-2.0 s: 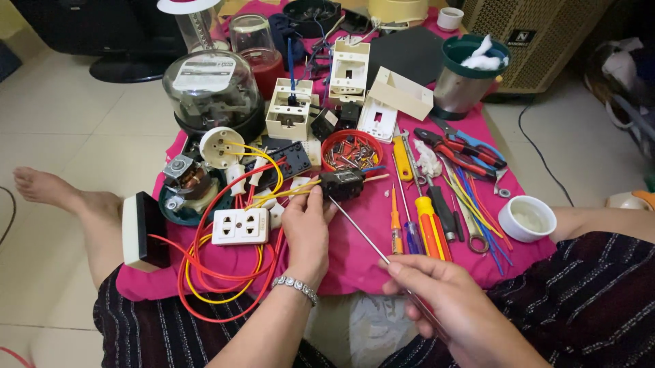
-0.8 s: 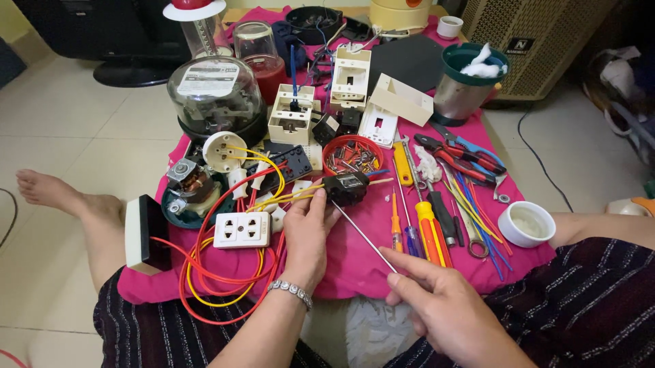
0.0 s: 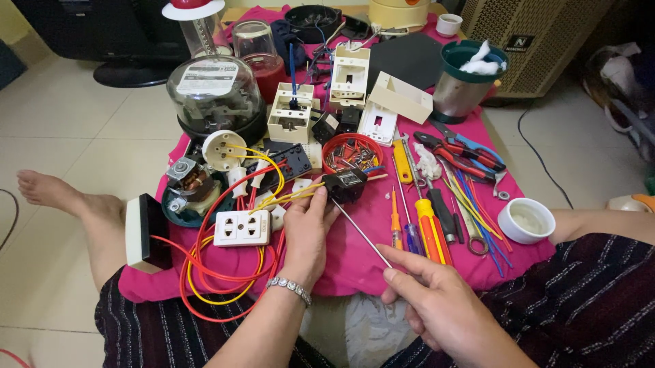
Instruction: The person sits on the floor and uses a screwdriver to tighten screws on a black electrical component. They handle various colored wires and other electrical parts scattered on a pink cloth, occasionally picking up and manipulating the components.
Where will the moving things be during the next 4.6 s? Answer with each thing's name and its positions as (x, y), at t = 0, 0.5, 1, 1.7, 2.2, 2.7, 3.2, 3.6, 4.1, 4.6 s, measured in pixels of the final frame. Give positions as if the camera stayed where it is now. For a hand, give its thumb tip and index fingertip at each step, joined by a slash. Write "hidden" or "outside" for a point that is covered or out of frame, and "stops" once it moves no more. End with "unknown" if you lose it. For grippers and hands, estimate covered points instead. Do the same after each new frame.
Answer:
black circuit breaker with attached wires: (345, 184) (345, 186) (345, 186) (346, 189) (348, 187) (347, 187) (341, 185) (341, 189) (343, 205) (346, 185)
red-handled screwdriver: (391, 267) (397, 267) (393, 265) (387, 265) (388, 265) (387, 266) (395, 274) (423, 213) (377, 198) (377, 198)
left hand: (319, 191)/(327, 180) (319, 192)/(327, 182) (321, 191)/(327, 179) (321, 193)/(329, 187) (324, 193)/(333, 183) (323, 190)/(332, 187) (313, 191)/(326, 192) (309, 185)/(324, 187) (326, 166)/(333, 181) (328, 150)/(337, 163)
right hand: (392, 276)/(381, 250) (415, 260)/(407, 275) (393, 276)/(380, 247) (390, 272)/(375, 250) (391, 271)/(375, 252) (388, 263)/(361, 252) (403, 272)/(367, 287) (425, 230)/(417, 218) (386, 191)/(388, 182) (365, 202)/(363, 206)

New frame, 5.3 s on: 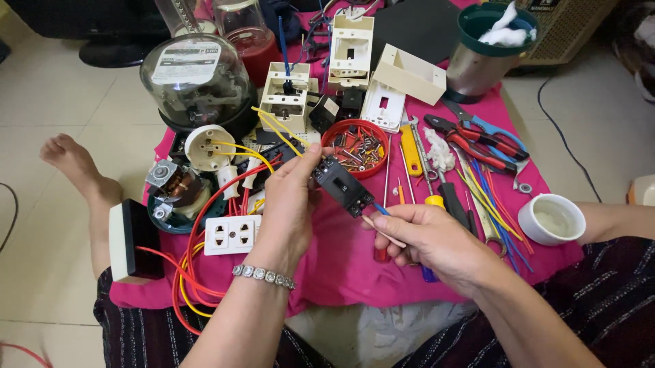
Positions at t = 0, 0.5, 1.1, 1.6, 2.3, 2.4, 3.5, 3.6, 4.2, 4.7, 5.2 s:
black circuit breaker with attached wires: (343, 187) (332, 185) (326, 189) (307, 125) (260, 80) (259, 77) (270, 87) stops
black circuit breaker with white label: (324, 112) (324, 112) (324, 112) (324, 112) (324, 112) (324, 112) (323, 112) (322, 110) (374, 181) (366, 198) (340, 189)
left hand: (314, 146)/(324, 152) (303, 144)/(315, 150) (294, 147)/(306, 153) (335, 208)/(343, 198) (350, 215)/(342, 214) (348, 217)/(342, 214) (347, 213)/(347, 206) (347, 212)/(347, 205) (351, 210)/(342, 185) (365, 226)/(345, 196) (341, 198)/(318, 187)
right hand: (377, 217)/(371, 233) (385, 221)/(377, 232) (378, 228)/(377, 246) (334, 171)/(334, 184) (264, 115)/(257, 125) (251, 107)/(251, 121) (307, 126)/(332, 107) (311, 122)/(333, 117) (390, 187)/(387, 183) (386, 217)/(388, 181) (357, 134)/(351, 124)

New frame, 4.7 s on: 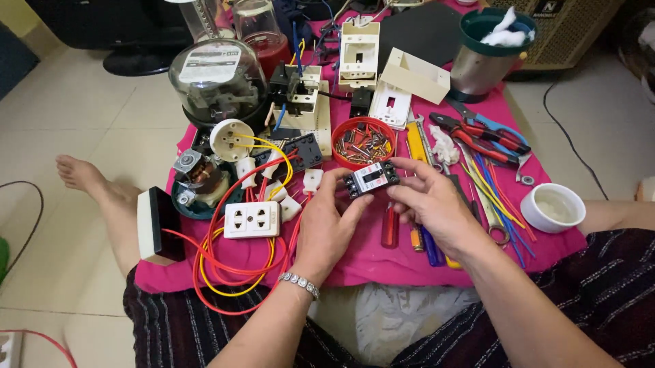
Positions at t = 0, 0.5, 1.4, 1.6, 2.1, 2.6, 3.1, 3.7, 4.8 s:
black circuit breaker with white label: (372, 179) (345, 168) (344, 165) (347, 167) (347, 168) (349, 171) (350, 173) stops
short black cable: (337, 97) (337, 97) (351, 78) (348, 78) (336, 97) (340, 66) (338, 69) (348, 70) (358, 70)
left hand: (371, 201)/(352, 175) (349, 174)/(327, 167) (350, 172)/(326, 165) (353, 174)/(329, 167) (354, 175)/(330, 168) (355, 178)/(330, 171) (356, 178)/(334, 171) (358, 181)/(335, 173) (360, 182)/(337, 173)
right hand: (391, 193)/(393, 162) (364, 118)/(358, 110) (365, 84)/(364, 88) (362, 85)/(359, 85) (350, 103)/(344, 102) (353, 94)/(347, 85) (353, 96)/(348, 87) (363, 102)/(359, 90) (381, 72)/(378, 69)

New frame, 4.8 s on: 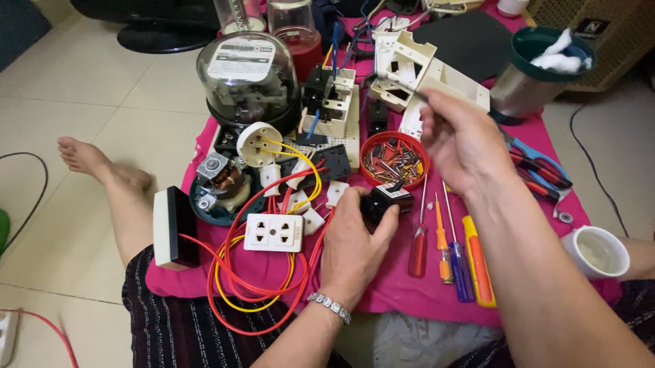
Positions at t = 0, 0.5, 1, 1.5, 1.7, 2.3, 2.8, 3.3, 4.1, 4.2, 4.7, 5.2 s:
red-handled screwdriver: (421, 227) (421, 227) (421, 227) (421, 227) (421, 227) (421, 227) (421, 227) (421, 227) (421, 227) (421, 227) (418, 227) (449, 203)
black circuit breaker with white label: (387, 202) (388, 203) (392, 204) (376, 186) (376, 185) (381, 186) (380, 186) (384, 188) (397, 209) (398, 208) (393, 200) (395, 210)
short black cable: (401, 87) (355, 87) (355, 87) (355, 87) (344, 76) outside hidden hidden hidden hidden hidden hidden
left hand: (396, 210)/(370, 195) (397, 213)/(371, 196) (400, 216)/(376, 197) (380, 199)/(354, 186) (381, 196)/(355, 183) (385, 194)/(361, 183) (384, 194)/(361, 184) (386, 197)/(363, 184) (404, 224)/(383, 197) (405, 223)/(385, 197) (401, 220)/(383, 188) (400, 232)/(396, 193)
right hand: (432, 95)/(427, 90) (421, 153)/(421, 132) (423, 174)/(417, 161) (366, 127)/(359, 108) (357, 120)/(353, 107) (438, 34)/(450, 17) (451, 6)/outside (397, 131)/(393, 116) (454, 214)/(443, 205) (455, 214)/(445, 205) (412, 241)/(434, 243) (450, 202)/(439, 195)

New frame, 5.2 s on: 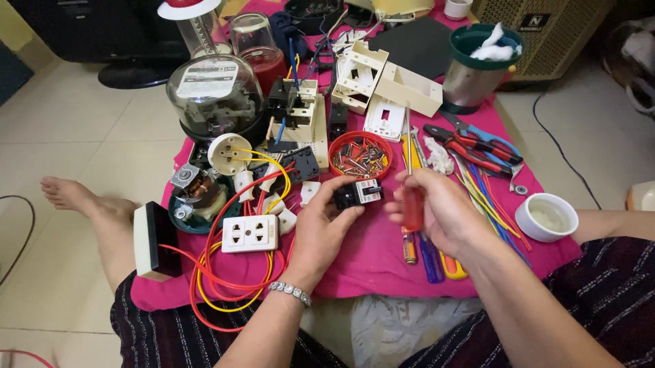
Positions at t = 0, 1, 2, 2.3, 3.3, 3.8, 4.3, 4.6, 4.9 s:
red-handled screwdriver: (411, 184) (419, 218) (418, 251) (418, 250) (427, 243) (426, 238) (434, 229) stops
black circuit breaker with white label: (358, 193) (347, 172) stops
left hand: (366, 213)/(357, 178) (325, 173)/(334, 160) (331, 175)/(341, 160) (333, 178)/(341, 162) (332, 177)/(340, 161) stops
right hand: (405, 179)/(397, 176) (420, 235)/(413, 214) (419, 251)/(396, 252) (416, 261)/(400, 244) (439, 255)/(419, 239) (432, 254)/(421, 244) (438, 253)/(432, 219) (438, 258)/(431, 228) (448, 239)/(433, 225)

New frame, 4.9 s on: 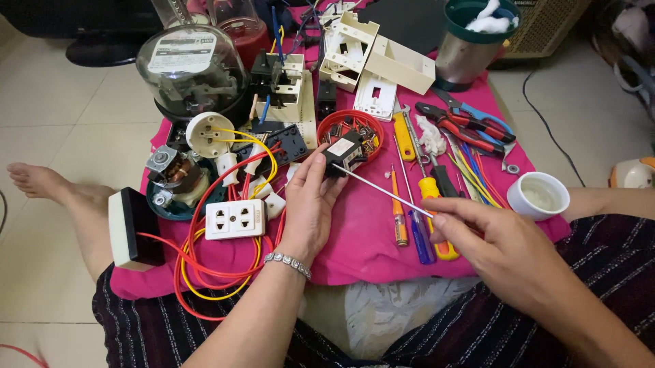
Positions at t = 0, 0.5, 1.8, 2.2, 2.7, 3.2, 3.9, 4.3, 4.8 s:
red-handled screwdriver: (426, 213) (426, 186) (424, 204) (439, 214) (445, 195) (395, 186) stops
yellow wire with green end: hidden hidden hidden hidden hidden hidden hidden (399, 188) (377, 219)
left hand: (318, 159)/(327, 146) (317, 157)/(328, 146) (325, 161)/(330, 146) (319, 163)/(326, 147) (312, 164)/(330, 148) (325, 169)/(327, 144) (339, 167)/(346, 163) (337, 168)/(347, 159) (332, 166)/(333, 150)
right hand: (444, 224)/(428, 210) (449, 226)/(439, 190) (439, 217)/(435, 213) (463, 239)/(450, 218) (447, 202)/(443, 183) (425, 184)/(427, 171) (455, 171)/(479, 173) (416, 211)/(409, 207) (381, 219)/(376, 219)

